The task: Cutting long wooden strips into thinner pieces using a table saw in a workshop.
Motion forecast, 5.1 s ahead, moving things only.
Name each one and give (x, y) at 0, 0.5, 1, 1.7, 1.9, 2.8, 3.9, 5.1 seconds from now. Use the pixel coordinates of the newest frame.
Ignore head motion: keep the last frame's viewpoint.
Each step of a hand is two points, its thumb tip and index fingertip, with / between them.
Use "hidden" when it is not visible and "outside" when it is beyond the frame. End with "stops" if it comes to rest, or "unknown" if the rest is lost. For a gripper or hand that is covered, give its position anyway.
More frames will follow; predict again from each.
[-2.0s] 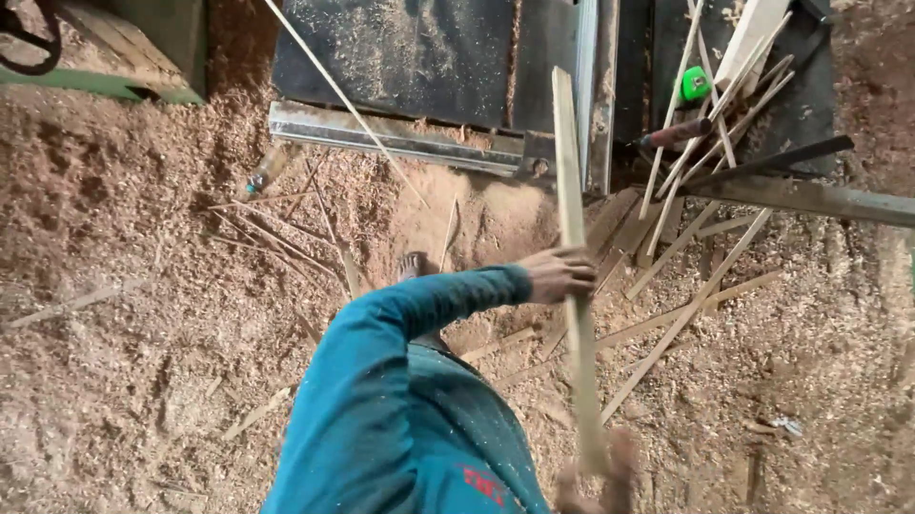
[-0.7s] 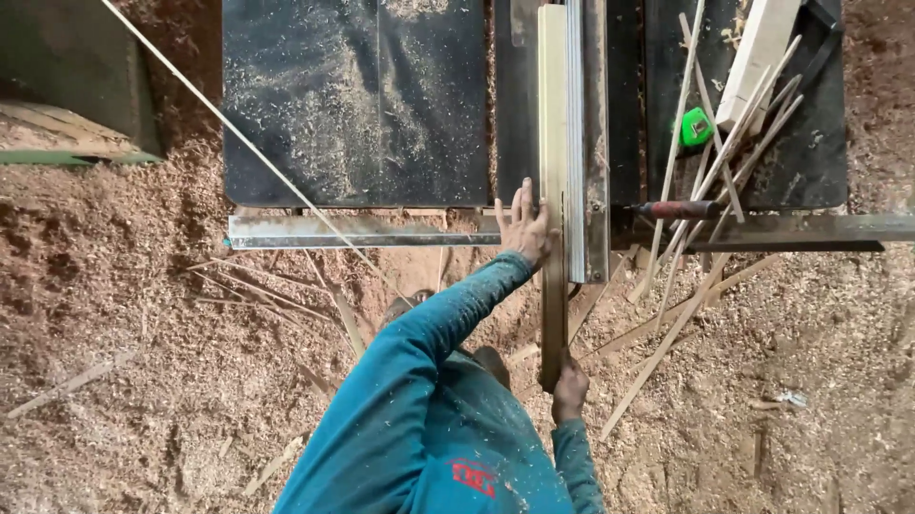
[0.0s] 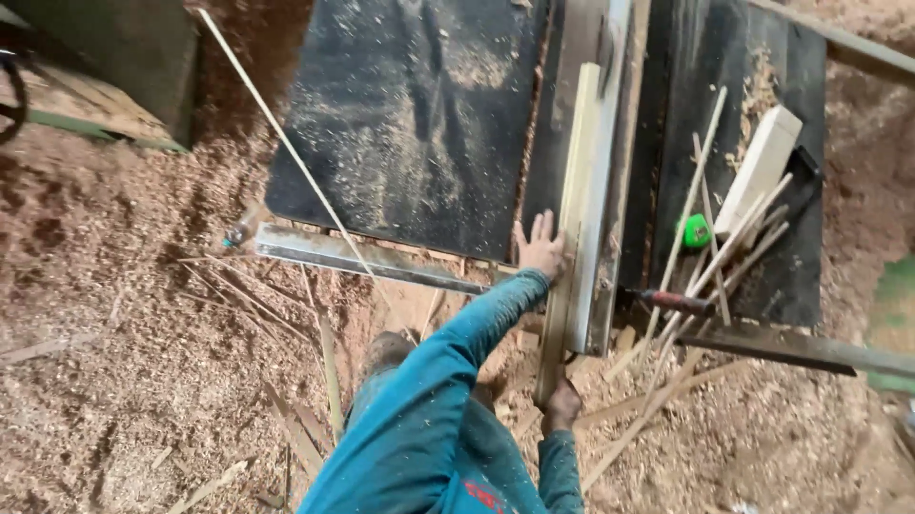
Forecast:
wide pale wooden strip: (569, 236) (567, 214) (570, 210) (571, 194) (572, 188) (576, 147) (547, 288) (406, 195)
narrow pale wooden strip: hidden hidden hidden hidden hidden hidden (574, 274) (554, 367)
left hand: (567, 259)/(564, 231) (568, 298)/(567, 259) (570, 283)/(571, 246) (576, 248)/(575, 210) (576, 240)/(576, 207) (577, 231)/(577, 199) (541, 421)/(531, 400) (553, 373)/(555, 364)
right hand: (553, 359)/(549, 367) (556, 343)/(560, 354) (551, 375)/(555, 334) (545, 331)/(559, 284) (551, 324)/(560, 276) (557, 291)/(565, 244) (548, 418)/(558, 409) (551, 494)/(550, 469)

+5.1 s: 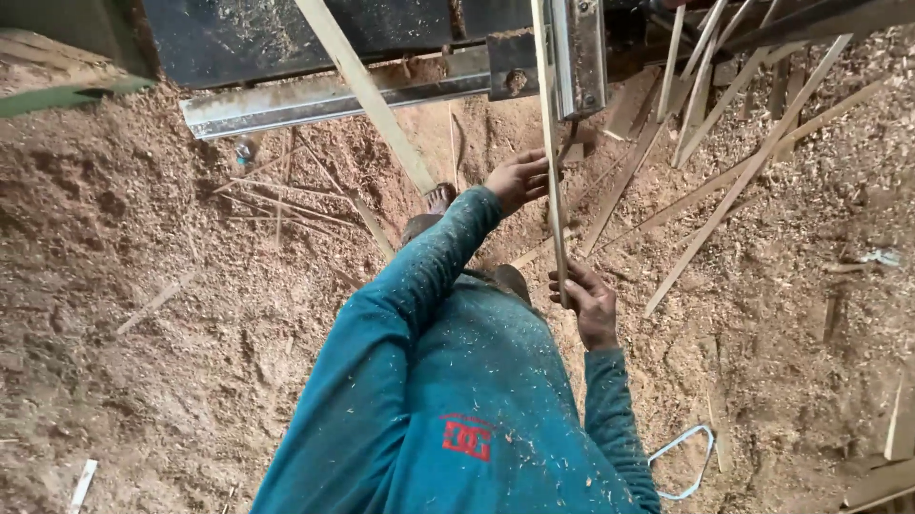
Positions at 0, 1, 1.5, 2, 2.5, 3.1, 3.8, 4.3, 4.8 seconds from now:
narrow pale wooden strip: (550, 150) (552, 47) outside outside outside outside outside (593, 221) (572, 147)
left hand: (552, 157)/(555, 148) (543, 107)/(552, 94) (560, 54)/(548, 23) outside outside outside (566, 47)/(560, 22) (585, 189)/(614, 164) (575, 154)/(574, 135)
right hand: (571, 279)/(569, 258) (562, 208)/(556, 211) (558, 156)/(554, 159) (531, 146)/(549, 118) (525, 110)/(535, 66) (532, 62)/(532, 39) (551, 120)/(550, 87) (619, 435)/(624, 407) (586, 335)/(574, 340)

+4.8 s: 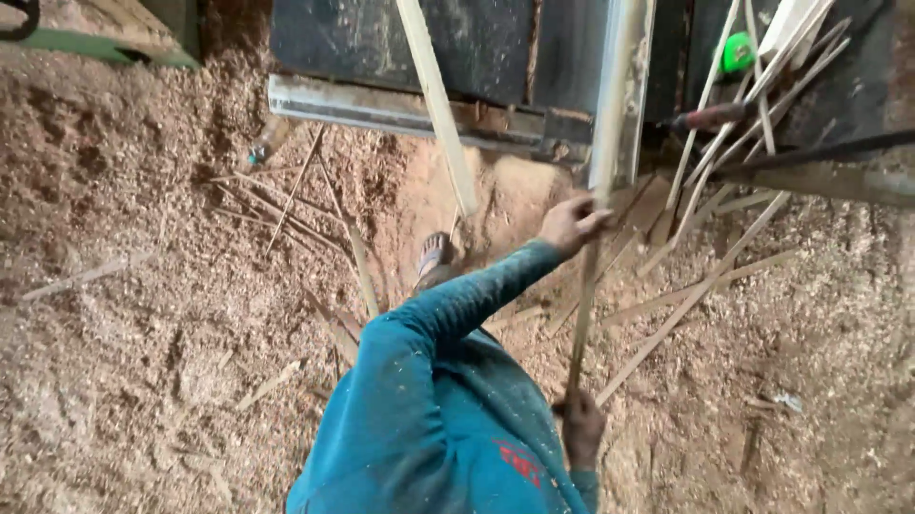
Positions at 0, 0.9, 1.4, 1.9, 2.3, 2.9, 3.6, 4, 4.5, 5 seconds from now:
narrow pale wooden strip: (598, 214) (594, 103) (593, 89) (592, 72) (595, 43) (597, 15) (597, 13) outside (589, 117) (649, 192)
left hand: (609, 216)/(607, 203) (585, 168)/(582, 131) (584, 134)/(586, 102) (585, 139)/(592, 105) (585, 124)/(594, 89) (589, 92)/(599, 61) (599, 121)/(601, 80) (602, 77)/(608, 49) (579, 245)/(574, 211) (531, 264)/(527, 252)
right hand: (575, 386)/(560, 391) (569, 260)/(560, 261) (569, 241)/(558, 246) (563, 235)/(559, 232) (561, 209)/(571, 208) (560, 185)/(567, 154) (562, 155)/(568, 131) (571, 127)/(579, 94) (559, 310)/(556, 282) (566, 347)/(553, 343)

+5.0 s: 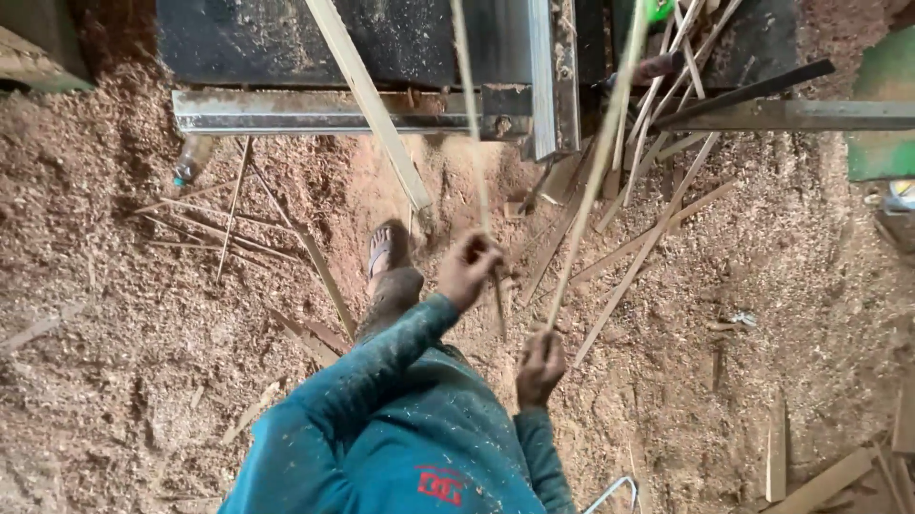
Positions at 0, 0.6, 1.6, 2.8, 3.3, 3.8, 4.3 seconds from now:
wide pale wooden strip: (367, 100) (367, 100) (435, 100) (526, 79) (523, 63) (523, 49) (520, 4)
narrow pale wooden strip: (600, 164) outside stops
very thin wooden strip: (479, 164) (237, 250) stops
left hand: (499, 256)/(492, 244) (351, 142)/(311, 118) (461, 141)/(437, 125) (534, 135)/(527, 87) (533, 106)/(522, 58) (526, 104)/(526, 70) (539, 105)/(524, 63)
right hand: (546, 330)/(533, 327) (586, 157)/(602, 146) (485, 254)/(484, 258) (537, 244)/(532, 249) (535, 217)/(530, 223) (537, 199)/(531, 209) (531, 179)/(533, 191)

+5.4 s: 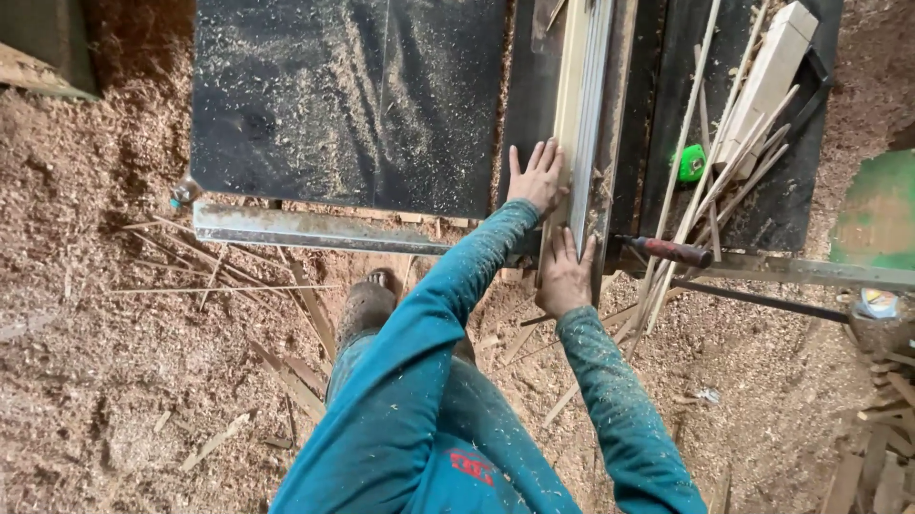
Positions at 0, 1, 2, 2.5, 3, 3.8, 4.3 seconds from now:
wide pale wooden strip: (563, 136) (571, 103) (560, 204) (556, 383) (572, 341) (554, 222) (559, 186)
left hand: (567, 196)/(561, 155) (565, 176)/(564, 145) (547, 327)/(544, 300) (538, 363)/(581, 354) (574, 359)/(572, 356) (551, 251)/(548, 218) (555, 215)/(551, 180)
right hand: (548, 289)/(547, 239) (550, 245)/(555, 193) (548, 383)/(559, 370) outside (545, 487)/(534, 463) (541, 380)/(530, 376) (548, 338)/(536, 342)

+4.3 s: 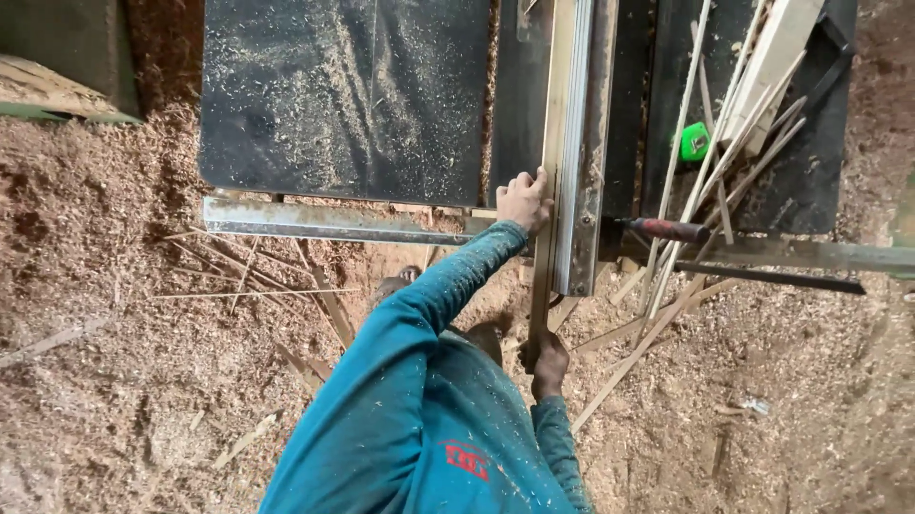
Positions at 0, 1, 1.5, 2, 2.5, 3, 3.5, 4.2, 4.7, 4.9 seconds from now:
wide pale wooden strip: (550, 174) (554, 162) (556, 149) (560, 138) (557, 131) (563, 111) (562, 74) (560, 86) (549, 214) (543, 261)
left hand: (551, 204)/(544, 169) (557, 218)/(547, 184) (558, 205)/(548, 170) (563, 188)/(553, 152) (564, 185)/(553, 147) (566, 185)/(554, 150) (572, 153)/(559, 117) (573, 153)/(557, 116) (552, 299)/(537, 280) (547, 344)/(531, 329)
right hand: (546, 326)/(534, 332) (534, 323)/(551, 313) (535, 318)/(539, 277) (549, 302)/(545, 253) (550, 276)/(545, 229) (551, 269)/(550, 215) (534, 246)/(548, 177) (540, 240)/(544, 184) (524, 362)/(543, 334) (539, 382)/(554, 369)

